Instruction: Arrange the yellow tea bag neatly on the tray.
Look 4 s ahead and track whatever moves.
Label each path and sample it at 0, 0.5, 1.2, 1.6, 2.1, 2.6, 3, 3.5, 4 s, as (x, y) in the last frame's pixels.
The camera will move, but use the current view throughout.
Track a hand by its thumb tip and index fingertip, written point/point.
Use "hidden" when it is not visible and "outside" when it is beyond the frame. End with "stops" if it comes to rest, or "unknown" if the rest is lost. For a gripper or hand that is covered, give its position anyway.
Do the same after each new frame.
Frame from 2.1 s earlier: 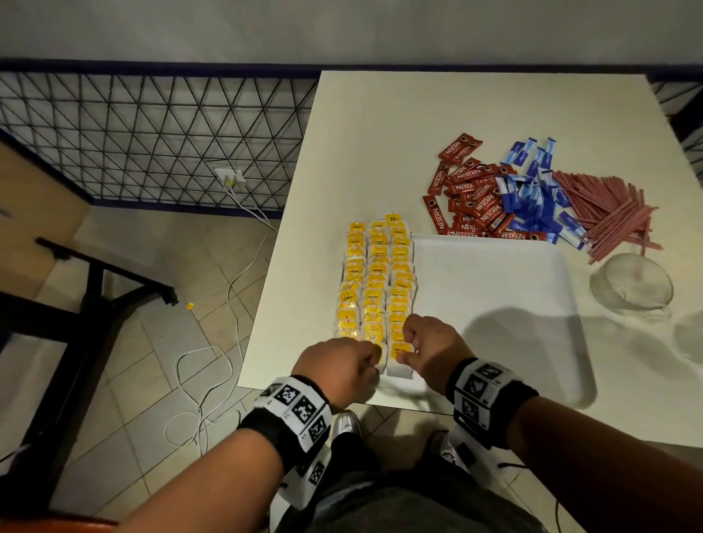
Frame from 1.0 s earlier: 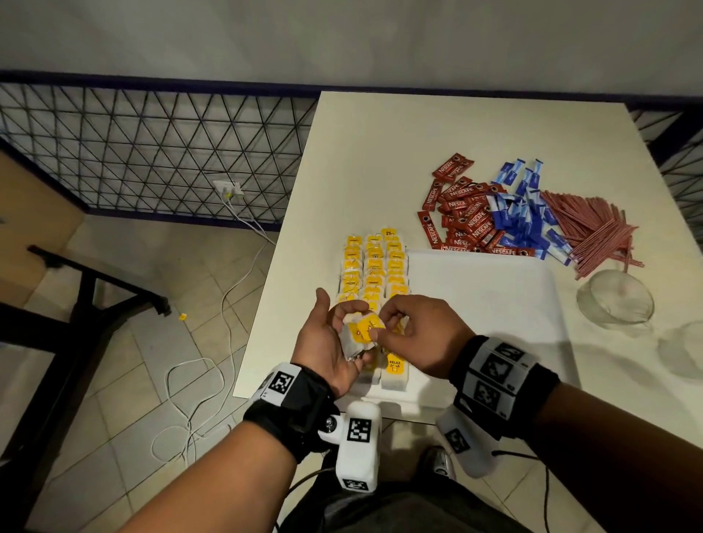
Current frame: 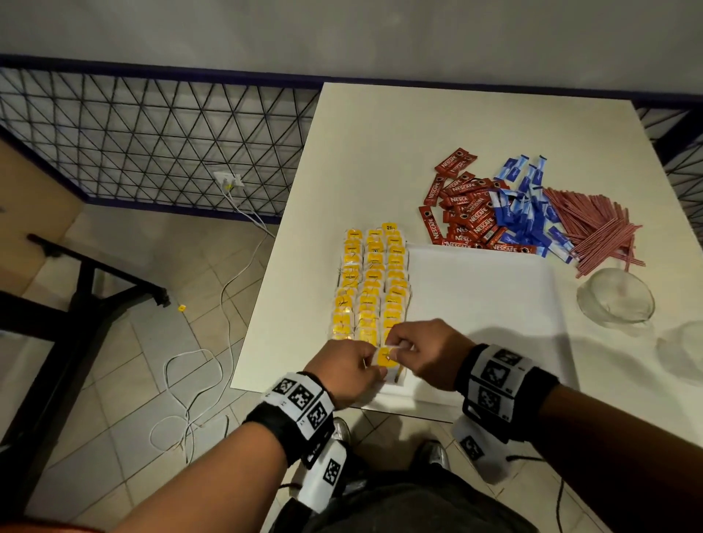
yellow tea bag: (386, 358) (390, 373) stops
yellow tea bag: hidden hidden (355, 348) (353, 335) (354, 334) (359, 370) (362, 364) stops
left hand: (384, 365)/(370, 373) (391, 382)/(377, 391) (320, 297)/(367, 313) (319, 290)/(359, 311) (360, 349)/(360, 357) (350, 373)/(339, 385) (356, 369)/(346, 378) (357, 318)/(360, 338) (328, 287)/(353, 293)
right hand: (389, 349)/(387, 350) (393, 361)/(390, 362) (372, 360)/(340, 320) (358, 335)/(370, 337) (360, 323)/(355, 324) (361, 356)/(359, 357) (363, 349)/(365, 354) (374, 330)/(384, 335) (346, 331)/(350, 314)

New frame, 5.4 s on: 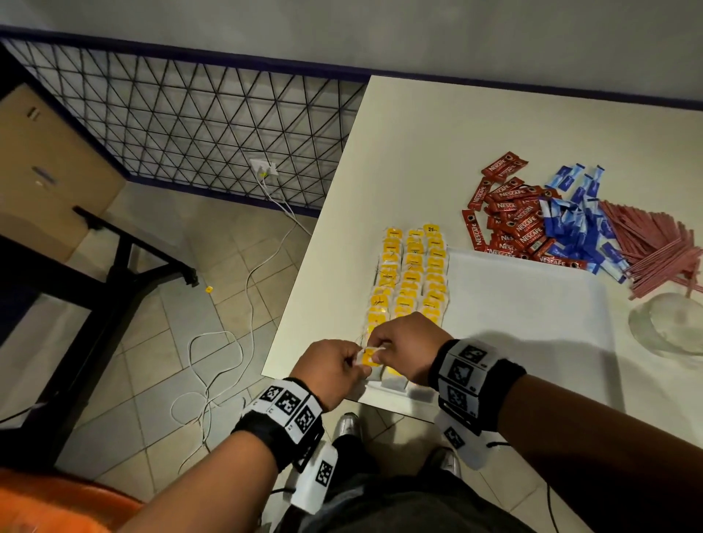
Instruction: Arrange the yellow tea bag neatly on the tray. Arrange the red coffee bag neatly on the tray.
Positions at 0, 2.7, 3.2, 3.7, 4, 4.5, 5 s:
bunch of red coffee sachets: (513, 202) hidden hidden hidden (480, 246) (432, 234) (419, 225)
red Nescafe sachet: hidden hidden hidden hidden hidden (532, 213) (502, 229)

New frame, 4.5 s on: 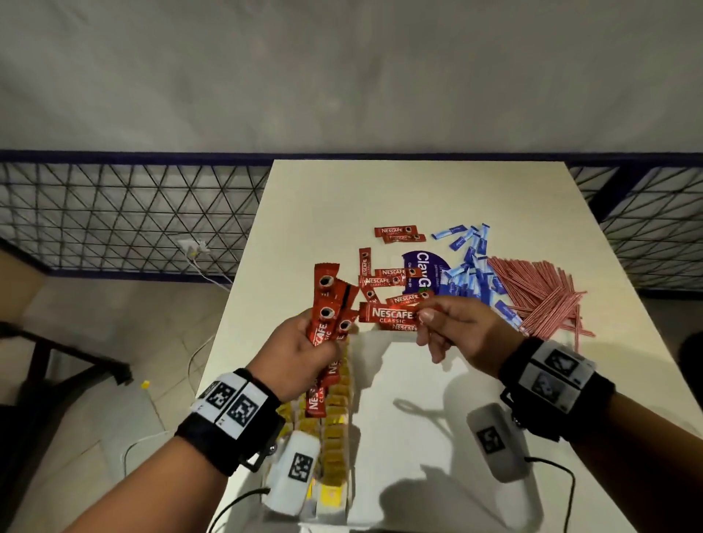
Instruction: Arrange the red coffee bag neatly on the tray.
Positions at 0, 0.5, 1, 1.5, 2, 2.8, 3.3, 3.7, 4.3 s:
bunch of red coffee sachets: (326, 327) (315, 319) (262, 345) (260, 347) (326, 357) (282, 349) (272, 355) (272, 355) (320, 365)
red Nescafe sachet: (391, 316) (379, 325) (379, 342) stops
red Nescafe sachet: hidden hidden hidden hidden (343, 327) (388, 356) (377, 354) stops
left hand: (344, 346)/(349, 332) (331, 336)/(340, 319) (280, 360)/(288, 342) (276, 363)/(285, 345) (331, 386)/(334, 377) (296, 373)/(297, 365) (282, 379)/(286, 372) (287, 377)/(288, 370) (336, 380)/(339, 372)
right hand: (423, 311)/(416, 324) (409, 315)/(410, 317) (404, 339)/(404, 343) (398, 337)/(408, 346) (356, 309)/(355, 306) (414, 360)/(412, 365) (399, 354)/(401, 363) (390, 350)/(387, 340) (350, 320)/(347, 321)

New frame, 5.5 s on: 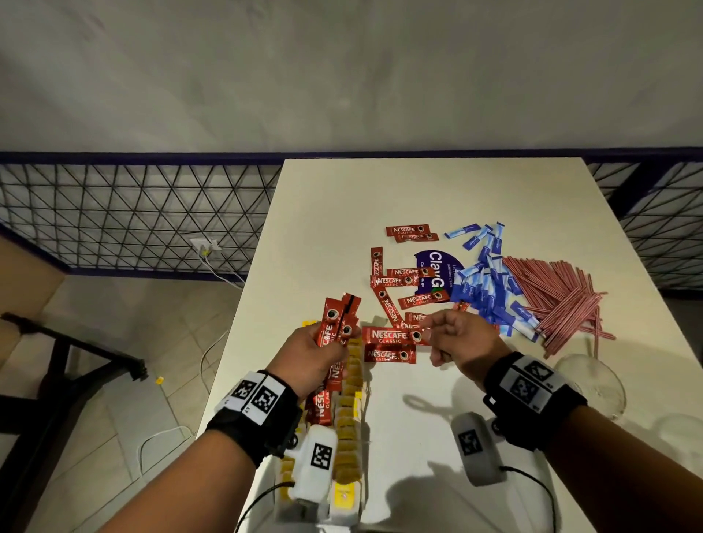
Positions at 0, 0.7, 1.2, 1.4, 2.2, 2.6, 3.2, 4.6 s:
bunch of red coffee sachets: (331, 343) (292, 353) (293, 353) (305, 357) (333, 346) (331, 349) (301, 357) (310, 364)
red Nescafe sachet: (393, 335) (390, 368) stops
red Nescafe sachet: hidden hidden hidden hidden (385, 324) (384, 328) (405, 390) (393, 382)
left hand: (346, 351)/(358, 335) (310, 361)/(323, 342) (309, 362)/(323, 343) (323, 370)/(331, 354) (350, 350)/(358, 340) (348, 352)/(360, 339) (318, 362)/(333, 349) (328, 376)/(336, 364)
right hand: (426, 336)/(423, 332) (408, 366)/(417, 364) (407, 361)/(419, 364) (406, 334)/(421, 339) (409, 315)/(405, 317) (411, 337)/(408, 321) (436, 391)/(434, 393) (411, 367)/(428, 381)

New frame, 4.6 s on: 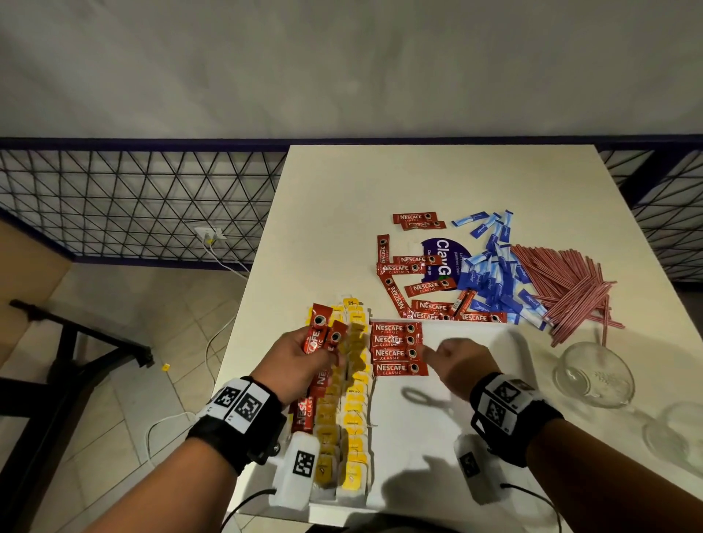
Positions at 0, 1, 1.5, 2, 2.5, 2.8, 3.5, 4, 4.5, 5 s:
bunch of red coffee sachets: (317, 348) (332, 347) (304, 349) (303, 350) (304, 351) (305, 349) (325, 398) (308, 398) (308, 404) (300, 408)
red Nescafe sachet: hidden (401, 353) (403, 390) (399, 384) stops
red Nescafe sachet: hidden hidden hidden hidden hidden hidden (367, 349) (376, 364) (424, 409) (400, 401)
left hand: (336, 360)/(343, 348) (357, 342)/(359, 340) (329, 345)/(328, 345) (327, 346)/(327, 347) (328, 348)/(328, 349) (330, 347)/(329, 348) (373, 363)/(366, 362) (351, 353)/(346, 358) (342, 366)/(338, 371) (334, 368)/(332, 373)
right hand: (418, 353)/(434, 367) (434, 345)/(431, 355) (434, 389)/(429, 392) (418, 379)/(433, 378) (428, 381)/(427, 385) (427, 380)/(433, 378) (393, 327)/(394, 333) (412, 357)/(407, 364) (454, 409)/(453, 415) (424, 394)/(433, 412)

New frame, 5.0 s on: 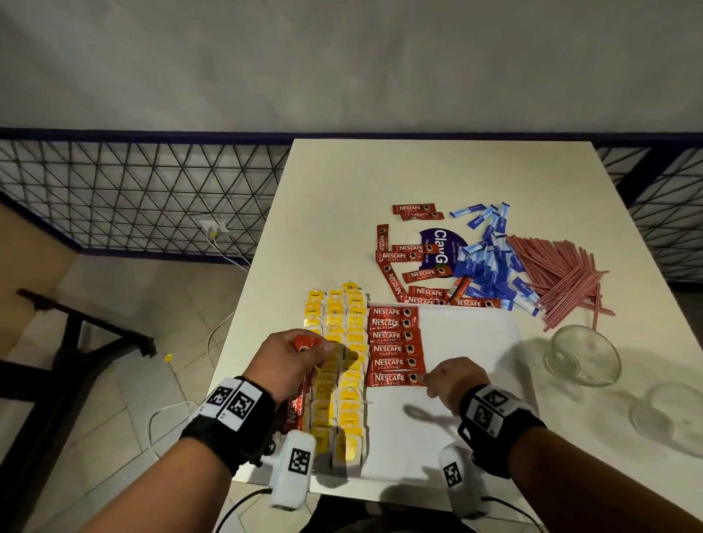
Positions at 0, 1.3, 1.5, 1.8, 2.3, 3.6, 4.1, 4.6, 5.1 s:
bunch of red coffee sachets: (299, 379) (335, 347) (362, 328) (386, 323) (399, 349) (319, 352) (301, 359) stops
red Nescafe sachet: hidden hidden hidden (399, 346) (413, 356) (419, 400) (395, 396) stops
left hand: (332, 343)/(330, 348) (331, 289)/(333, 307) (351, 273)/(356, 286) (396, 292)/(397, 286) (382, 293)/(402, 310) (344, 344)/(345, 353) (326, 354)/(326, 364) stops
right hand: (419, 373)/(427, 390) (361, 356)/(366, 355) (354, 350)/(362, 362) (395, 356)/(410, 378) (414, 361)/(411, 347) (449, 400)/(447, 402) (409, 393)/(427, 397) (408, 386)/(428, 396) (411, 385)/(429, 397)

